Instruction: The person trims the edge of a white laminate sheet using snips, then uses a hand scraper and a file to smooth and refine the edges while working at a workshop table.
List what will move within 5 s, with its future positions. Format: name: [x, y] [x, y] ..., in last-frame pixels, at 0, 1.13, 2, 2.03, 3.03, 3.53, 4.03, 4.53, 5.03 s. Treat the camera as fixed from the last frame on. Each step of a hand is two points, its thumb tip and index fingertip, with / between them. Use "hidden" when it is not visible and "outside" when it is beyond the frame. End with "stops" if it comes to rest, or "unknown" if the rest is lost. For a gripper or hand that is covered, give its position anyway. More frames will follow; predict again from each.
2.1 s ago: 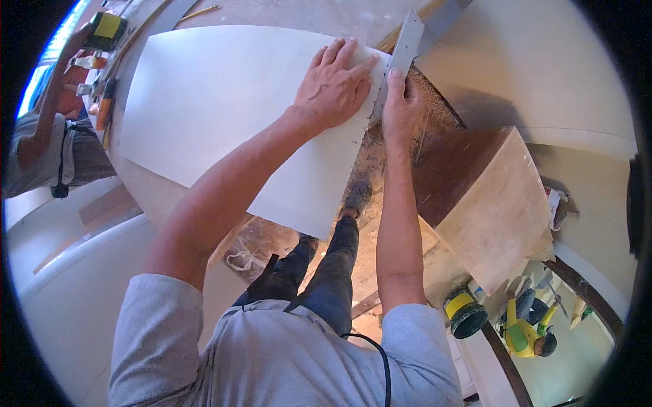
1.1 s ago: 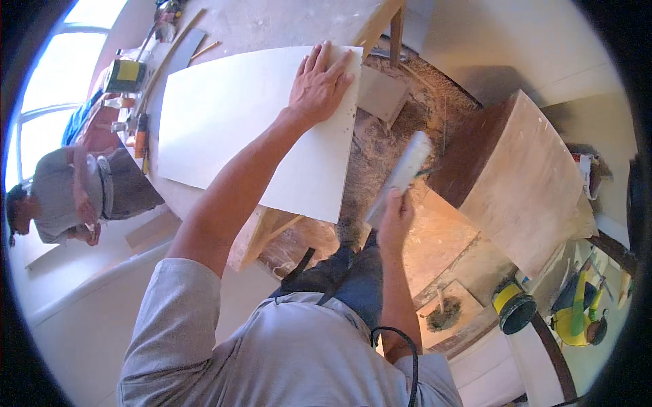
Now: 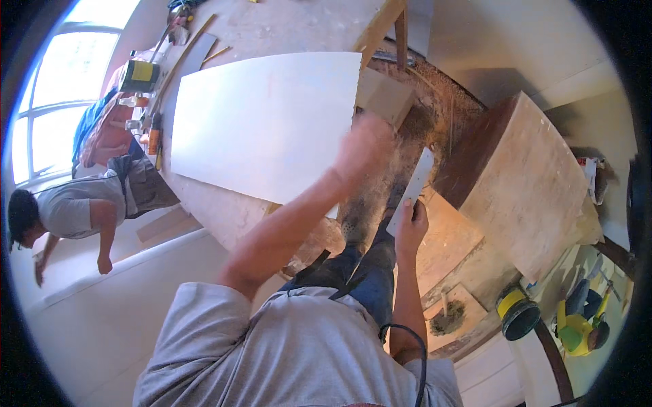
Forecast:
long flat hand plane (edge scraper): [411, 191] [384, 142] [370, 132] [368, 140] [368, 133] [361, 174] [359, 189] [356, 199] [353, 210]
left hand: [387, 153]/[389, 146] [341, 111]/[337, 90] unknown
right hand: [409, 197]/[405, 201] [382, 149]/[380, 148] [364, 126]/[372, 130] [361, 135]/[369, 139] [362, 140]/[365, 143] [356, 183]/[356, 180] [352, 190]/[356, 190] [351, 204]/[355, 200] [345, 214]/[349, 214]

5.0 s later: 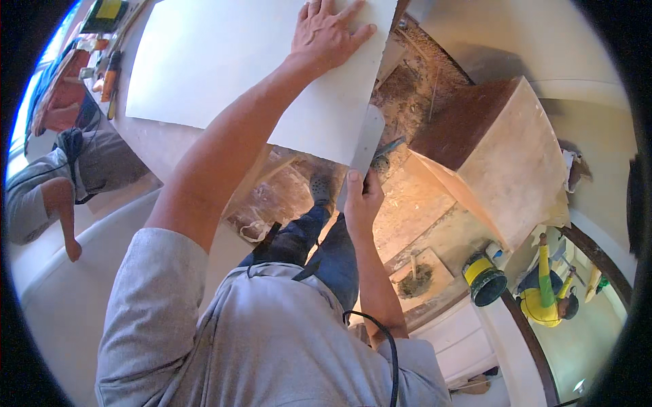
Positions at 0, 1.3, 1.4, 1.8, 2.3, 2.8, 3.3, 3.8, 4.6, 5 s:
long flat hand plane (edge scraper): [361, 158] [404, 7] [398, 39] [408, 0] [412, 19] [395, 52] [380, 91] [370, 111] [353, 152] [349, 157]
right hand: [354, 161]/[354, 162] [403, 4]/[400, 16] [395, 44]/[391, 53] outside/[398, 6] [409, 20]/[403, 28] [391, 56]/[385, 59] [375, 95]/[370, 96] [364, 116]/[361, 119] [344, 159]/[346, 156] [342, 162]/[343, 164]

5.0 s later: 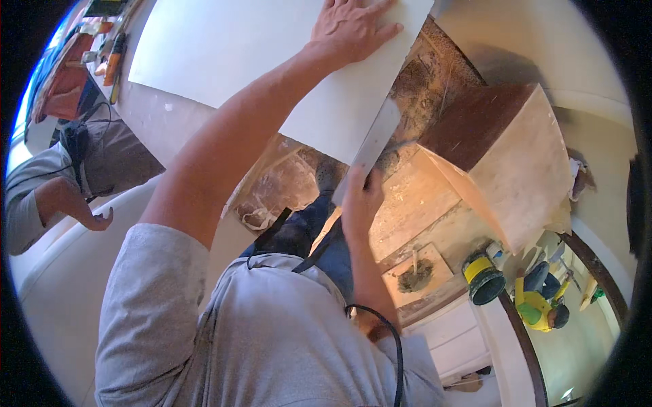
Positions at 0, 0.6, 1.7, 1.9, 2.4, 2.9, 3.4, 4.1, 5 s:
long flat hand plane (edge scraper): [367, 153] [426, 193] outside [417, 60] [426, 37] [426, 43] [433, 30] [371, 141] [455, 203]
left hand: [399, 26]/outside [389, 104]/[382, 51] [404, 24]/outside [407, 24]/outside [406, 23]/outside [406, 22]/outside [407, 21]/outside [408, 18]/outside [384, 88]/[386, 50]
right hand: [360, 158]/[360, 159] [425, 202]/[413, 198] [441, 2]/[434, 9] [413, 58]/[406, 63] [421, 43]/[415, 51] [414, 54]/[413, 60] [427, 34]/[421, 42] [371, 144]/[366, 149] [452, 211]/[446, 208]

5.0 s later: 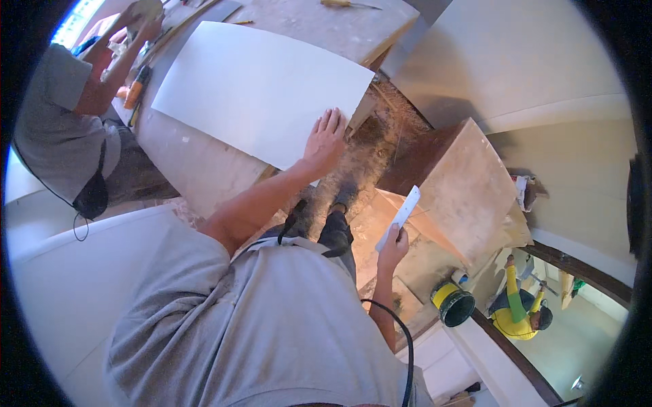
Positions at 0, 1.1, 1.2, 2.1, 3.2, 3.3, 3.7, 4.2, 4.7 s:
white laminate sheet: [260, 94] [268, 101] [270, 101] [265, 95] [246, 88] [248, 87] [245, 104] [256, 111] [260, 109]
long flat hand plane (edge scraper): [398, 218] [354, 19] [346, 16] stops
left hand: [339, 137]/[340, 110] [310, 196]/[283, 180] [311, 193]/[290, 195] [308, 183]/[301, 175] [298, 168]/[295, 171] [297, 170]/[294, 173] [275, 202]/[278, 203] [275, 222]/[284, 210] [280, 220]/[289, 207]
right hand: [396, 223]/[393, 223] [359, 27]/[369, 23] [352, 24]/[360, 18] [350, 106]/[341, 100] [348, 73]/[350, 77] [348, 74]/[351, 78] [350, 106]/[349, 108] [351, 106]/[347, 108] [353, 95]/[354, 97]

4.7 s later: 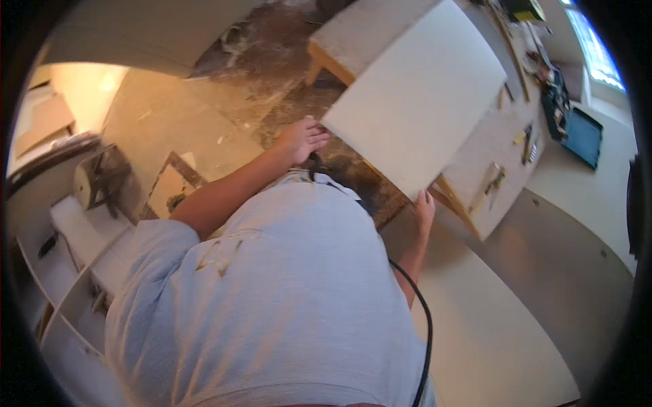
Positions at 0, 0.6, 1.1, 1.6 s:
white laminate sheet: [420, 100] [424, 88] [417, 87] [443, 72]
left hand: [311, 110]/[321, 119] [333, 130]/[337, 136] [342, 143]/[344, 144] [334, 129]/[347, 130]
right hand: [425, 185]/[420, 184] [492, 81]/[490, 79] [472, 32]/[472, 32] [516, 33]/[514, 33]

